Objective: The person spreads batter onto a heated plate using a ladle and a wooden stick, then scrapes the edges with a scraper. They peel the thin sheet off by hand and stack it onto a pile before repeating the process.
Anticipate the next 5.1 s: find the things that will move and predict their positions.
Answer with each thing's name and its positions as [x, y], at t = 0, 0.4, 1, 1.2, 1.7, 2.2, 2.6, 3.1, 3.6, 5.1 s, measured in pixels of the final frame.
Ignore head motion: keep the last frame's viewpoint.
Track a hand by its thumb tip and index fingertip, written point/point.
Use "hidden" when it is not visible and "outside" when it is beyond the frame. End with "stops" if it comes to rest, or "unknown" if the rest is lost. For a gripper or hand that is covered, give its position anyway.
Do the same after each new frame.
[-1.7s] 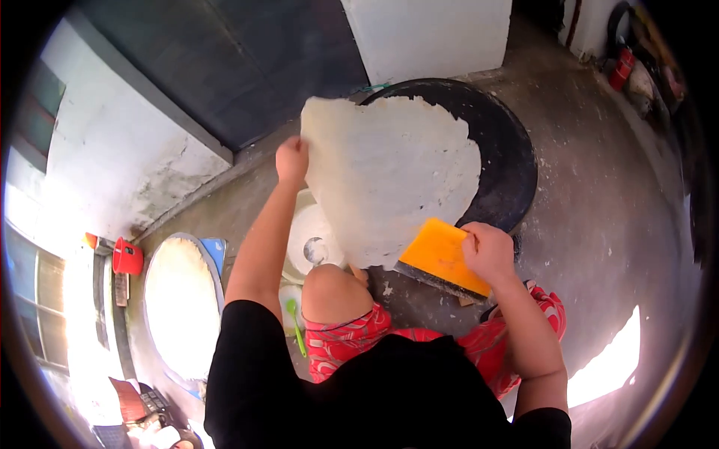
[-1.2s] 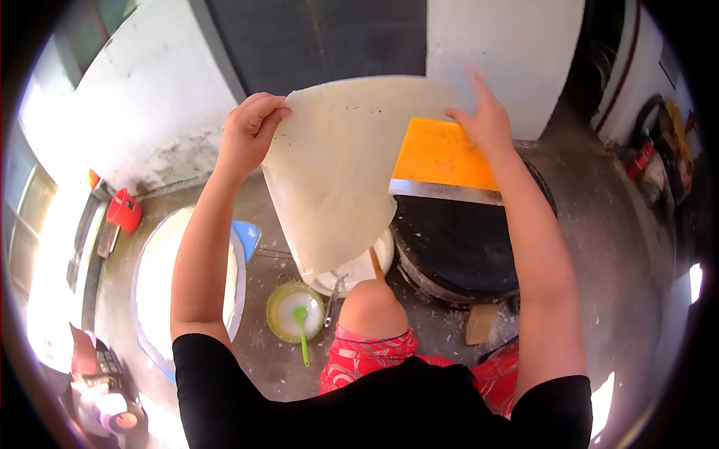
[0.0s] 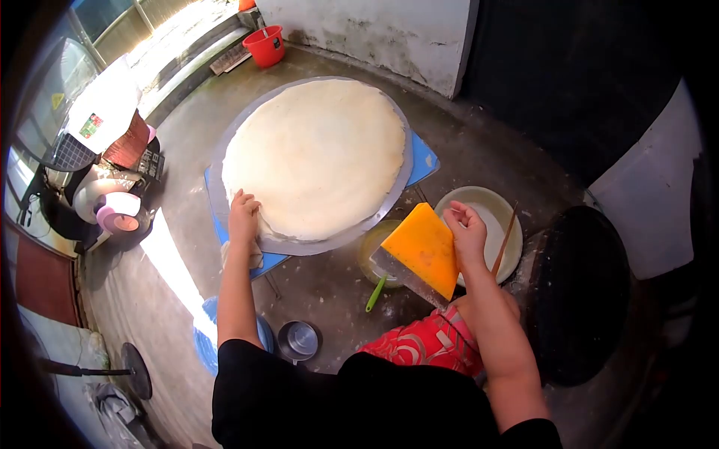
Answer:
orange scraper with metal blade: [421, 253] [444, 242] [450, 236] [441, 219] [376, 148] [360, 153] stops
long wooden spreading stick: [504, 241] [504, 241] [504, 241] [504, 241] [504, 241] [504, 241] [504, 241] [504, 241] [504, 241] [571, 329]
left hand: [256, 209]/[260, 206] [309, 208]/[293, 185] [301, 210]/[283, 190] [357, 235]/[351, 208] [351, 165]/[356, 169] [425, 190]/[411, 160] [429, 176]/[426, 172] [551, 346]/[566, 337] [559, 394]/[582, 389] [437, 298]/[439, 290]
right hand: [445, 216]/[451, 203] [461, 223]/[441, 233] [469, 231]/[452, 234] [466, 234]/[453, 228] [463, 231]/[450, 232] [467, 231]/[454, 233] [476, 233]/[463, 234] [523, 223]/[513, 220] [481, 316]/[488, 316] [551, 392]/[565, 387]

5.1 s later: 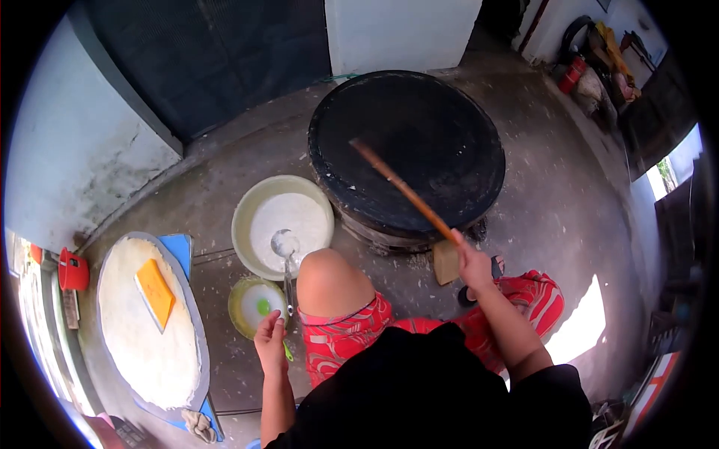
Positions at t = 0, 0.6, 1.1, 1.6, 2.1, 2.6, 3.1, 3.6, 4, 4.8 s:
long wooden spreading stick: [409, 193] [404, 189] [337, 257] [229, 309] [243, 310] [239, 308] [224, 289] [289, 232] [331, 202] [342, 135]
green spatula: [266, 311] [266, 311] [266, 311] [266, 311] [258, 318] [252, 315] [257, 318] [260, 316] [245, 292] [300, 185]
left hand: [279, 320]/[278, 312] [283, 323]/[281, 315] [285, 333]/[278, 326] [289, 332]/[269, 331] [275, 339]/[280, 340] [269, 334]/[273, 335] [283, 327]/[269, 328] [277, 336]/[269, 335] [257, 323]/[256, 323] [291, 182]/[286, 182]
right hand: [476, 236]/[481, 218] [454, 247]/[455, 229] [413, 260]/[405, 248] [303, 275]/[296, 265] [283, 284]/[279, 281] [283, 285]/[276, 284] [298, 253]/[282, 252] [415, 232]/[402, 220] [440, 222]/[429, 210] [443, 203]/[433, 189]

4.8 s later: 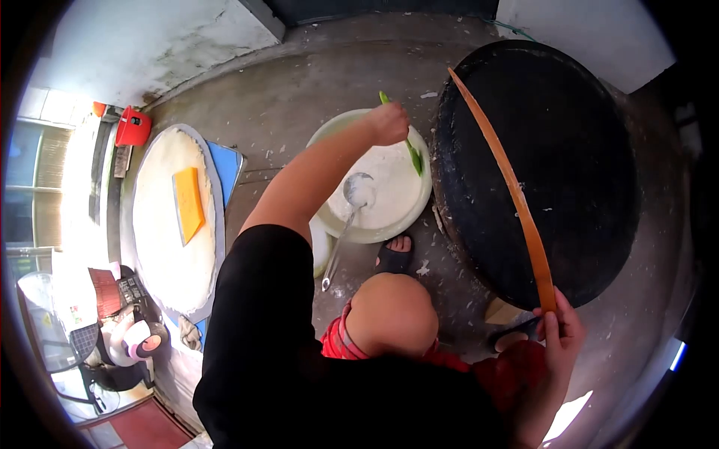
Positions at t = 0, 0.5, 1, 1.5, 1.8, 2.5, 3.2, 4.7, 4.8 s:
long wooden spreading stick: [513, 189] [513, 196] [536, 237] [508, 245] [495, 221] [485, 207] [471, 206] [464, 222] [460, 223]
green spatula: [407, 144] [323, 150] [343, 228] [346, 192] [397, 183] [369, 231] [345, 226] [281, 263] [300, 261]
left hand: [397, 134]/[391, 131] [308, 159]/[308, 159] [330, 232]/[327, 229] [337, 213]/[343, 216] [397, 206]/[400, 210] [359, 250]/[357, 244] [317, 228]/[321, 228] [287, 277]/[289, 279] [291, 272]/[293, 274]
right hand: [551, 314]/[554, 288] [551, 324]/[557, 298] [551, 361]/[563, 336] [537, 359]/[547, 335] [530, 339]/[536, 314] [526, 326]/[529, 302] [519, 316]/[522, 293] [511, 332]/[515, 307] [510, 331]/[515, 307]

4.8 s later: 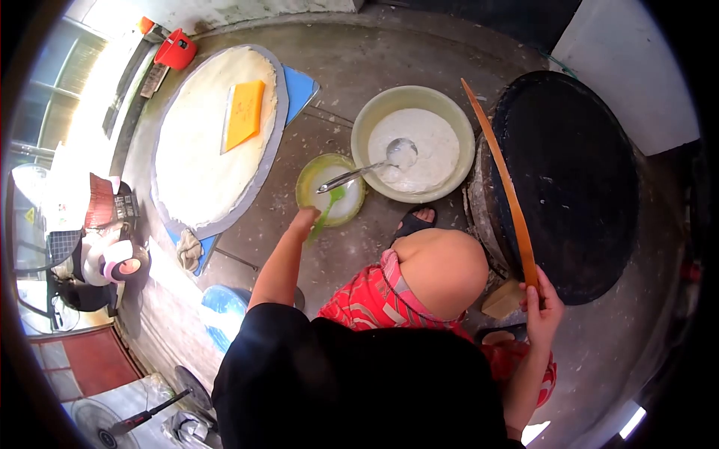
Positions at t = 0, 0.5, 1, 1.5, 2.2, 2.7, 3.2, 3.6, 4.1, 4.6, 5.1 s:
long wooden spreading stick: [508, 185] [505, 185] [514, 191] [511, 199] [507, 198] [518, 190] [538, 203] [576, 208] [564, 168] [571, 182] [557, 159]
metal ladle: [366, 169] [393, 175] [396, 179] [390, 172] [395, 166] [396, 174] [414, 117] [511, 112] [513, 133] [522, 130] [559, 83]
left hand: [320, 212]/[319, 215] [388, 178]/[401, 186] [372, 193]/[372, 190] [374, 191]/[369, 192] [383, 186]/[377, 187] [375, 190]/[387, 196] [385, 152]/[402, 156] [498, 137]/[505, 141] [510, 155]/[512, 150] [519, 153]/[518, 149] [551, 88]/[571, 99]
right hand: [532, 288]/[539, 266] [531, 287]/[538, 265] [536, 293]/[543, 271] [531, 298]/[540, 276] [527, 294]/[536, 272] [533, 290]/[537, 273] [533, 306]/[539, 294] [562, 298]/[574, 284] [567, 245]/[577, 221] [571, 254]/[580, 232] [568, 229]/[571, 205]

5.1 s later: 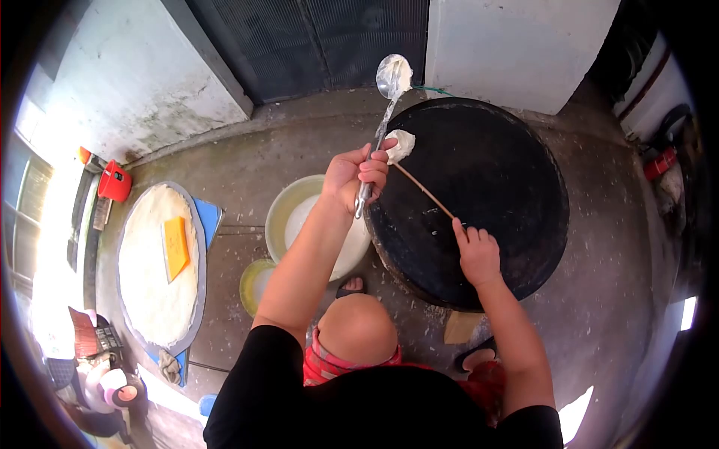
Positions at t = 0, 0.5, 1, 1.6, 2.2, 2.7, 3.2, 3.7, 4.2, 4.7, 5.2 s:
long wooden spreading stick: [425, 191] [431, 164] [427, 164] [427, 161] [451, 163] [492, 142] [507, 167] [500, 171] [540, 176] [561, 204] [540, 192]
metal ladle: [380, 132] [335, 184] [317, 247] [316, 248] [316, 249] [318, 250] [315, 250] [311, 248] [287, 237] [312, 236] [313, 237]
left hand: [369, 144]/[392, 142] [322, 205]/[342, 197] [309, 265]/[322, 259] [311, 265]/[323, 259] [310, 265]/[322, 259] [309, 267]/[320, 262] [311, 264]/[321, 259] [306, 264]/[317, 260] [281, 254]/[295, 247] [303, 250]/[318, 243] [306, 250]/[321, 245]
right hand: [465, 244]/[456, 223] [464, 218]/[460, 195] [460, 225]/[459, 202] [454, 220]/[454, 196] [465, 217]/[473, 193] [495, 191]/[505, 171] [498, 215]/[512, 193] [498, 224]/[512, 199] [533, 220]/[543, 206] [560, 234]/[562, 222] [551, 229]/[548, 219]

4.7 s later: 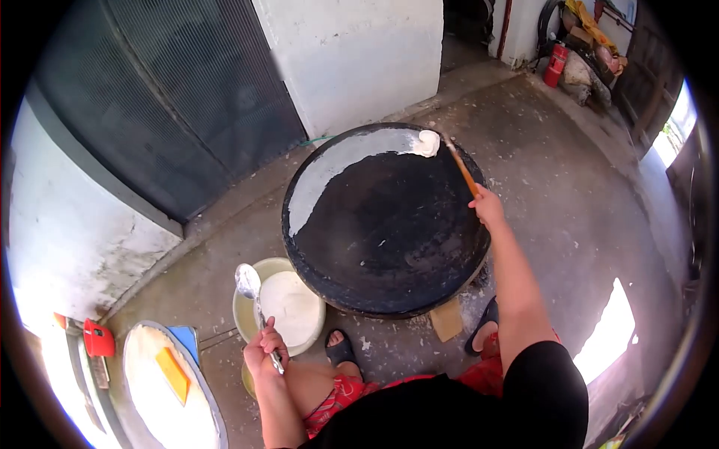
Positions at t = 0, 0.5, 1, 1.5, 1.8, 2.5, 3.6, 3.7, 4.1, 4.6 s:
long wooden spreading stick: [463, 171] [437, 174] [450, 182] [385, 195] [379, 205] [362, 225] [351, 272] [355, 291] [303, 267] [301, 287]
metal ladle: [261, 315] [263, 316] [264, 318] [262, 319] [261, 318] [260, 319] [255, 330] [253, 330] [248, 335] [246, 337]
left hand: [260, 329]/[268, 319] [264, 328]/[272, 319] [265, 333]/[274, 324] [262, 333]/[272, 324] [263, 333]/[273, 324] [262, 333]/[272, 324] [257, 341]/[266, 333] [256, 341]/[263, 334] [251, 346]/[260, 339] [248, 347]/[257, 339]
right hand: [476, 196]/[473, 184] [464, 197]/[458, 191] [468, 218]/[467, 209] [424, 217]/[419, 209] [410, 225]/[407, 217] [397, 242]/[391, 234] [395, 301]/[390, 291] [400, 326]/[397, 312] [329, 314]/[327, 287] [312, 323]/[314, 292]

